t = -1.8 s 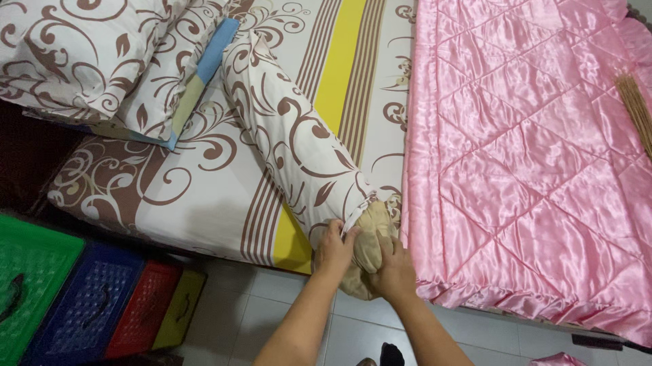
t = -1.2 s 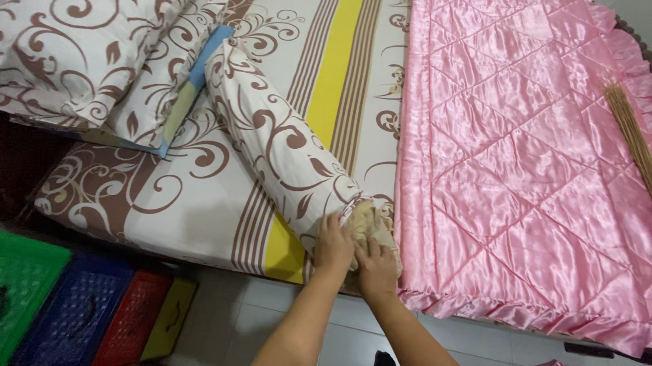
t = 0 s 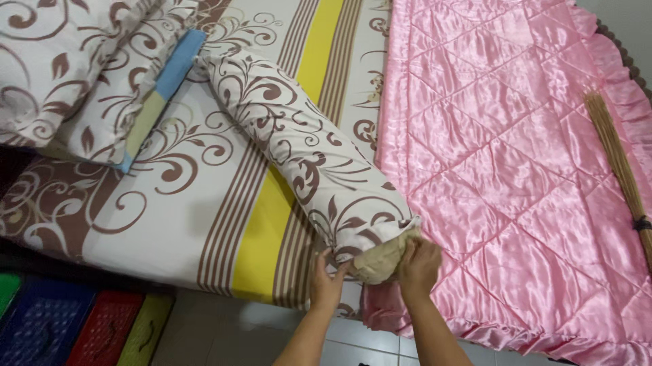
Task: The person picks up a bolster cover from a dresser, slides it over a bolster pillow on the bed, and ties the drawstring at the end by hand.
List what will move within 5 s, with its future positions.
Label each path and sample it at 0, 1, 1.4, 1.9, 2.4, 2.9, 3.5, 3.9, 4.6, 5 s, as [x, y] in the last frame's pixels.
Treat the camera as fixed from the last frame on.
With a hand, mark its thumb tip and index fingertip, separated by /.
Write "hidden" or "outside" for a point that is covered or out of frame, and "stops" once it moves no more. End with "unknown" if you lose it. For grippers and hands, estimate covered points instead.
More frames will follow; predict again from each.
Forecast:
white bolster cover with brown swirls: [311, 158] [329, 144] [319, 155] [295, 168] [277, 179] [268, 186] [292, 176] [295, 165] [251, 136] [243, 121]
beige bolster pillow: [381, 259] hidden hidden [379, 265] [362, 282] [364, 264] [367, 241] [368, 229] [271, 97] [259, 64]
left hand: [349, 263]/[330, 247] [423, 246]/[421, 255] [406, 273]/[390, 272] [359, 276]/[360, 254] [347, 295]/[337, 281] [358, 299]/[362, 298] [357, 300]/[335, 278] [346, 238]/[330, 233] [218, 91]/[224, 91] [215, 52]/[204, 38]
right hand: [406, 242]/[419, 240] [423, 237]/[430, 234] [400, 251]/[415, 241] [374, 295]/[370, 281] [353, 305]/[370, 273] [353, 302]/[356, 293] [379, 273]/[393, 261] [386, 234]/[392, 215] [264, 129]/[266, 100] [265, 115]/[254, 70]

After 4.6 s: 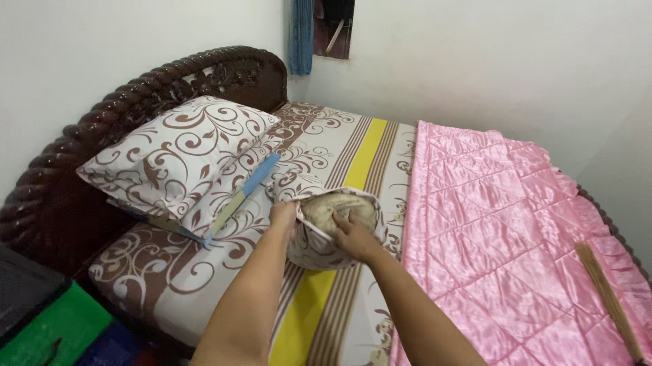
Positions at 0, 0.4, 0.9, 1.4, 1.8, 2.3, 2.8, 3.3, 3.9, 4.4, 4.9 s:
white bolster cover with brown swirls: [314, 236] [307, 223] [311, 231] [321, 228] [318, 231] [311, 233] [300, 233] [296, 232] [305, 235] [308, 241] [304, 241]
beige bolster pillow: [334, 210] [327, 186] [337, 183] [335, 188] [326, 191] [313, 190] [293, 190] [297, 190] [315, 198] [313, 203] [310, 208]
left hand: [294, 200]/[297, 200] [299, 175]/[292, 165] [324, 218]/[336, 184] [318, 209]/[328, 185] [310, 216]/[320, 191] [318, 232]/[308, 190] [293, 220]/[282, 195] [294, 218]/[305, 187] [320, 217]/[312, 188] [315, 224]/[309, 186] [309, 233]/[306, 187]
right hand: [330, 234]/[334, 213] [324, 221]/[322, 189] [328, 212]/[341, 186] [342, 213]/[351, 201] [341, 205]/[343, 210] [335, 183]/[331, 192] [316, 192]/[328, 191] [308, 199]/[309, 210] [332, 174]/[329, 183] [321, 194]/[338, 198] [310, 193]/[332, 205]

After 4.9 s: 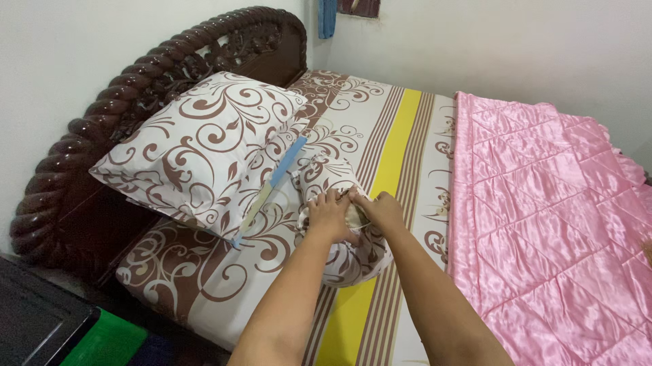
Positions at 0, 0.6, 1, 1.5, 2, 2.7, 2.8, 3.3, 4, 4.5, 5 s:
white bolster cover with brown swirls: [348, 254] [348, 257] [349, 255] [350, 254] [326, 212] [354, 251] [361, 252] [356, 252] [351, 242] [342, 235] [342, 232]
beige bolster pillow: [354, 216] [351, 213] [355, 213] [359, 209] [373, 230] hidden hidden hidden hidden hidden hidden
left hand: [355, 247]/[350, 191] [357, 244]/[348, 187] [360, 247]/[351, 189] [359, 228]/[363, 205] [369, 261]/[378, 225] [428, 310]/[434, 285] [436, 296]/[444, 281] [408, 294]/[429, 292] [415, 295]/[421, 288] [380, 299]/[403, 271] [377, 298]/[393, 270]
right hand: [354, 198]/[377, 209] [359, 191]/[371, 211] [371, 197]/[378, 212] [368, 230]/[379, 241] [418, 229]/[407, 233] [549, 292]/[535, 310] [537, 297]/[530, 316] [466, 301]/[462, 318] [477, 276]/[467, 295] [494, 274]/[484, 287] [397, 284]/[400, 279]

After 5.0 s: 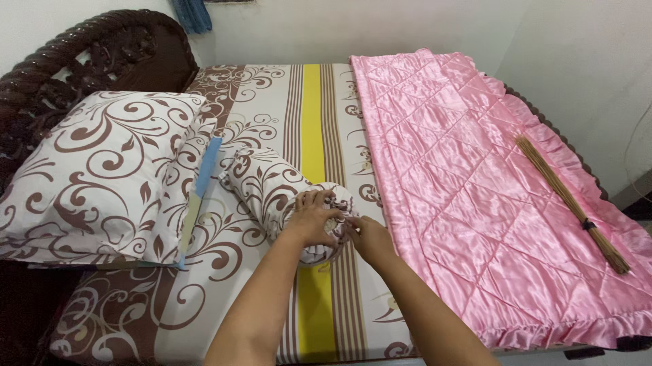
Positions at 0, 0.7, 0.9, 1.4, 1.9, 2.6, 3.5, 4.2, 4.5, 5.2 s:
white bolster cover with brown swirls: [283, 203] [277, 199] [280, 197] [286, 194] [285, 194] [280, 198] [276, 188] [279, 193] [273, 194] [260, 199]
left hand: [333, 248]/[339, 219] [343, 235]/[343, 211] [341, 233]/[342, 211] [346, 236]/[341, 213] [335, 214]/[341, 215] [323, 224]/[327, 227] [329, 212]/[325, 205] [282, 201]/[271, 201] [276, 210]/[263, 211] [205, 188]/[210, 185]
right hand: [345, 230]/[347, 224] [355, 215]/[358, 212] [361, 210]/[356, 209] [347, 220]/[353, 219] [354, 227]/[349, 231] [356, 231]/[355, 234] [348, 187]/[346, 189] [318, 174]/[311, 180] [288, 177]/[281, 177] [285, 172]/[274, 174]

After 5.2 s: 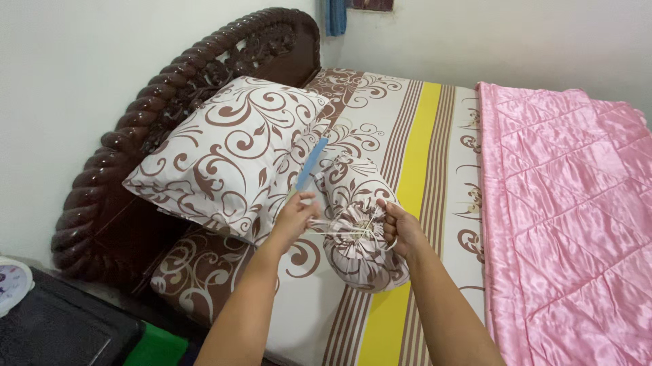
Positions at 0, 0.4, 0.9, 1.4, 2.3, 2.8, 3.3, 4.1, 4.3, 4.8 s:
white bolster cover with brown swirls: [359, 224] [361, 221] [361, 222] [362, 226] [380, 224] [395, 209] [386, 199] [381, 204] stops
left hand: [313, 200]/[316, 196] [332, 213]/[333, 220] [345, 221]/[340, 220] [347, 230]/[340, 228] [369, 223]/[369, 216] [397, 216]/[398, 212] [410, 206]/[408, 206] [417, 215]/[414, 213] [410, 217]/[410, 214] [413, 212]/[410, 211]
right hand: [390, 203]/[378, 202] [389, 201]/[378, 200] [374, 197]/[365, 195] [365, 195]/[357, 194] [385, 189]/[384, 188] [422, 175]/[424, 169] [417, 217]/[423, 206] [415, 216]/[419, 208] [418, 217]/[421, 210] [422, 217]/[424, 208]

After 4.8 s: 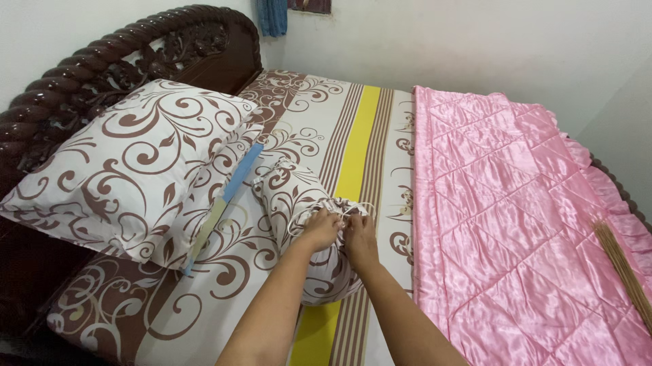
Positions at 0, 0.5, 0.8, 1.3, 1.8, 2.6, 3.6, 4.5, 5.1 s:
white bolster cover with brown swirls: [304, 219] [303, 219] [302, 217] [306, 220] [306, 221] [311, 228] [304, 227] [309, 228] [314, 232]
beige bolster pillow: hidden hidden hidden hidden hidden [327, 219] hidden [305, 213] [318, 217]
left hand: [339, 223]/[339, 222] [336, 223]/[333, 224] [331, 236]/[334, 229] [330, 241]/[331, 233] [330, 243]/[326, 239] [287, 195]/[293, 196] [287, 216]/[285, 199] [308, 233]/[290, 213] [314, 230]/[304, 217]
right hand: [346, 229]/[348, 220] [338, 229]/[342, 227] [340, 236]/[346, 235] [345, 238]/[346, 238] [363, 217]/[354, 220] [376, 203]/[375, 198] [349, 187]/[340, 184] [358, 183]/[367, 189] [371, 179]/[375, 190]

